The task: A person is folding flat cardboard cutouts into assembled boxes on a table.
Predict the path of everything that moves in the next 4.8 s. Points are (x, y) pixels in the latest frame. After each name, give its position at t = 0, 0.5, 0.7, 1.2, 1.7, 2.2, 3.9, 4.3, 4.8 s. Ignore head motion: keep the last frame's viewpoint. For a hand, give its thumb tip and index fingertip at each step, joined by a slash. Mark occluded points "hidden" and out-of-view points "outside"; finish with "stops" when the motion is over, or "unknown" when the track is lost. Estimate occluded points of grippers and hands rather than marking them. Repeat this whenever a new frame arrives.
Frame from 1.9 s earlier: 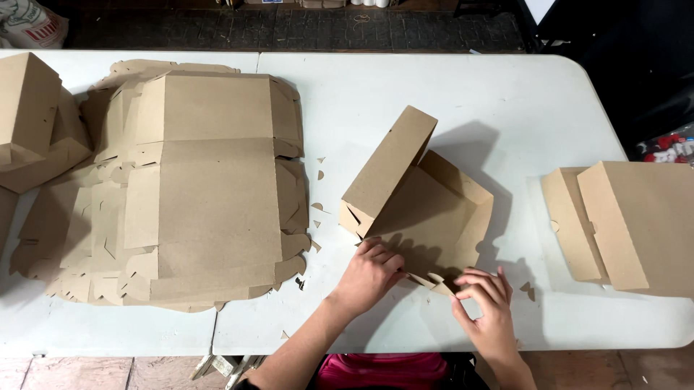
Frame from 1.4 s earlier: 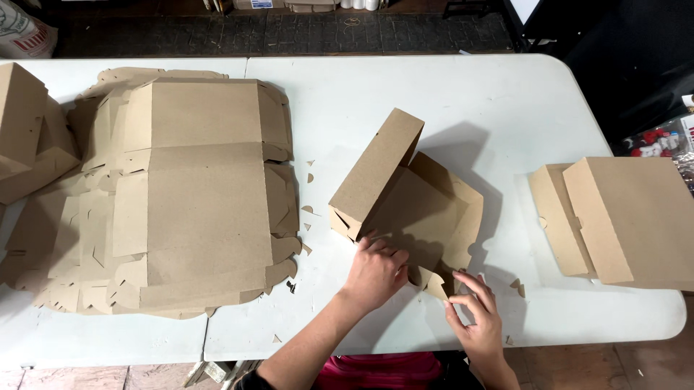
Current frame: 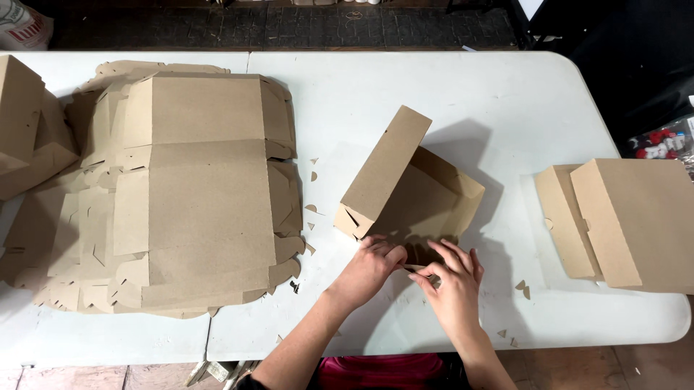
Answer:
brown cardboard box with hinged lid: (410, 203) (408, 207) (415, 228) (416, 247) (388, 233) (386, 238) (620, 202) stops
foldable brown cardboard box cutout: (209, 188) (209, 188) (209, 188) (209, 188) (209, 188) (209, 188) (215, 185) (213, 191) (309, 127)
left hand: (401, 259)/(397, 262) (413, 278)/(411, 277) (383, 290)/(382, 285) (352, 318)/(333, 263) (345, 259)/(308, 223) (344, 227)/(335, 201) (181, 267)/(119, 272) (131, 255)/(101, 264) (363, 183)/(358, 185)
right hand: (412, 275)/(423, 279) (480, 277)/(484, 257) (534, 273)/(547, 234) (459, 264)/(464, 225) (448, 223)/(448, 213) (428, 225)/(437, 201) (643, 272)/(627, 287) (587, 272)/(606, 269) (529, 281)/(548, 248)

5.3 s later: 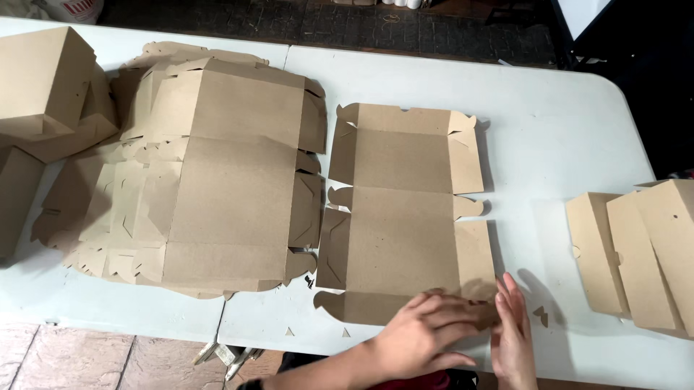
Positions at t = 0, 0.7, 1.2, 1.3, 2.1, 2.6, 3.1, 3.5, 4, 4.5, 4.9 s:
foldable brown cardboard box cutout: (403, 214) (406, 215) (407, 217) (410, 214) (413, 214) (411, 217) (425, 208) (410, 192) (433, 189) (370, 201) (368, 204)
left hand: (472, 363)/(479, 323) (392, 290)/(374, 250) (386, 298)/(371, 252) (357, 303)/(332, 260) (366, 323)/(374, 300) (329, 293)/(376, 276) (407, 258)/(401, 257) (424, 263)/(434, 250) (360, 172)/(364, 183) (380, 286)/(383, 240) (431, 247)/(424, 247)
right hand: (504, 294)/(506, 273) (428, 294)/(441, 255) (460, 287)/(481, 252) (510, 297)/(540, 272) (457, 335)/(477, 308) (411, 340)/(417, 309) (437, 303)/(448, 286) (478, 269)/(483, 266) (497, 272)/(502, 272) (469, 236)/(473, 226) (485, 272)/(476, 259)

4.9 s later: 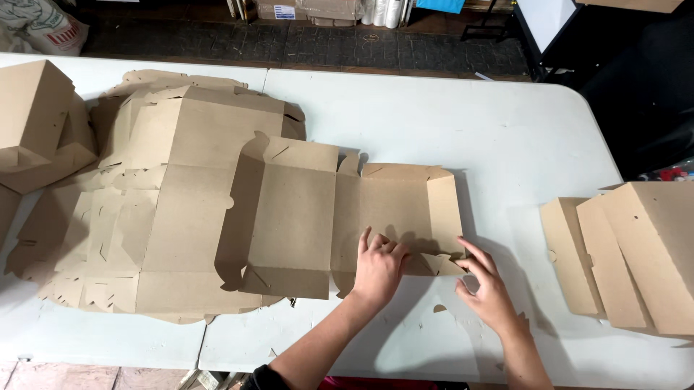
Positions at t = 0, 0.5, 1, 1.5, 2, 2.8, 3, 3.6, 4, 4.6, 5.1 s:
foldable brown cardboard box cutout: (345, 219) (339, 221) (335, 223) (333, 223) (335, 220) (346, 213) (353, 207) (353, 206) (349, 200) (377, 196) (379, 194)
left hand: (408, 257)/(402, 258) (402, 255)/(398, 259) (411, 265)/(410, 264) (378, 323)/(370, 260) (345, 312)/(341, 279) (356, 265)/(367, 258) (364, 263)/(376, 258) (372, 275)/(373, 257) (314, 270)/(315, 267) (314, 272)/(306, 232) (323, 266)/(322, 266)
right hand: (461, 280)/(452, 267) (456, 278)/(456, 279) (425, 274)/(429, 268) (410, 279)/(412, 262) (384, 270)/(384, 268) (390, 271)/(391, 256) (387, 270)/(389, 253) (395, 268)/(397, 260) (380, 269)/(378, 254) (372, 238)/(369, 233) (347, 255)/(349, 256)

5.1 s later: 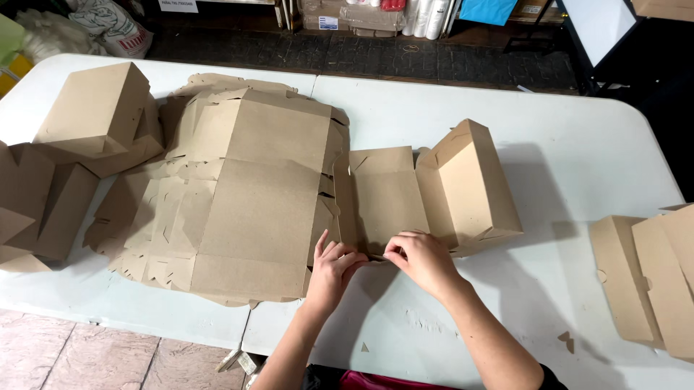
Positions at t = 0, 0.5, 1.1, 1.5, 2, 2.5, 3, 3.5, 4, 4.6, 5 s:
foldable brown cardboard box cutout: (425, 197) (423, 198) (428, 200) (443, 183) (461, 200) (382, 192) (389, 196) (386, 195) (382, 196) (395, 194) (396, 195)
left hand: (365, 263)/(364, 263) (370, 256)/(365, 259) (369, 271)/(375, 226) (385, 237)/(386, 234) (407, 250)/(417, 236) (384, 246)/(397, 249) (419, 250)/(416, 249) (420, 251)/(417, 249) (382, 279)/(382, 265) (362, 258)/(362, 260) (365, 260)/(362, 255)
right hand: (390, 254)/(392, 256) (393, 251)/(391, 251) (412, 259)/(409, 261) (501, 254)/(485, 242) (482, 290)/(468, 293) (469, 267)/(456, 254) (459, 252)/(465, 252) (441, 252)/(447, 254) (403, 261)/(408, 237) (403, 247)/(404, 246) (408, 260)/(407, 248)

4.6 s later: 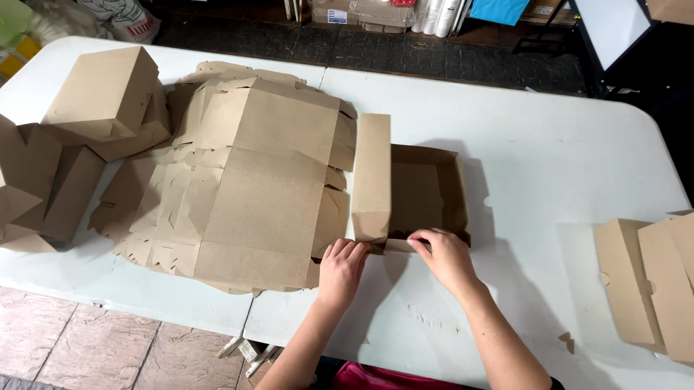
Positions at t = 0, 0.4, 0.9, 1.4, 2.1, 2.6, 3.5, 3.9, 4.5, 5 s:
foldable brown cardboard box cutout: (403, 190) (404, 190) (435, 174) (437, 183) (440, 182) (441, 180) (443, 185) (437, 181) (422, 179) (424, 178)
left hand: (367, 252)/(367, 254) (370, 254)/(368, 248) (390, 216)/(399, 193) (422, 258)/(418, 250) (411, 243)/(409, 242) (407, 241)/(407, 241) (410, 243)/(406, 242) (409, 245)/(407, 243) (352, 256)/(356, 245) (351, 251)/(354, 249)
right hand: (410, 243)/(410, 241) (414, 255)/(413, 244) (481, 218)/(469, 217) (453, 224)/(440, 226) (436, 245)/(437, 243) (436, 246)/(439, 242) (435, 247)/(436, 245) (428, 251)/(430, 248) (389, 247)/(392, 246) (386, 245)/(391, 246)

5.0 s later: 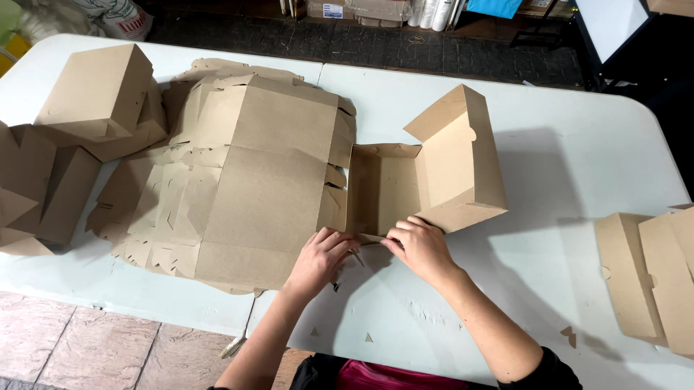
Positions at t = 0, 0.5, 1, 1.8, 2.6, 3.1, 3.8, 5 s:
foldable brown cardboard box cutout: (425, 175) (425, 177) (430, 177) (436, 176) (443, 181) (449, 217) (444, 228) (555, 149)
left hand: (353, 249)/(355, 248) (349, 237)/(344, 241) (369, 236)/(365, 240) (401, 248)/(399, 245) (393, 157)/(393, 101) (381, 230)/(410, 215) (390, 253)/(405, 252) (326, 219)/(299, 188)
right hand: (387, 243)/(393, 244) (388, 241)/(392, 242) (387, 240)/(394, 243) (489, 217)/(495, 194) (497, 151)/(531, 95) (518, 245)/(509, 214) (517, 256)/(505, 246) (574, 182)/(560, 187)

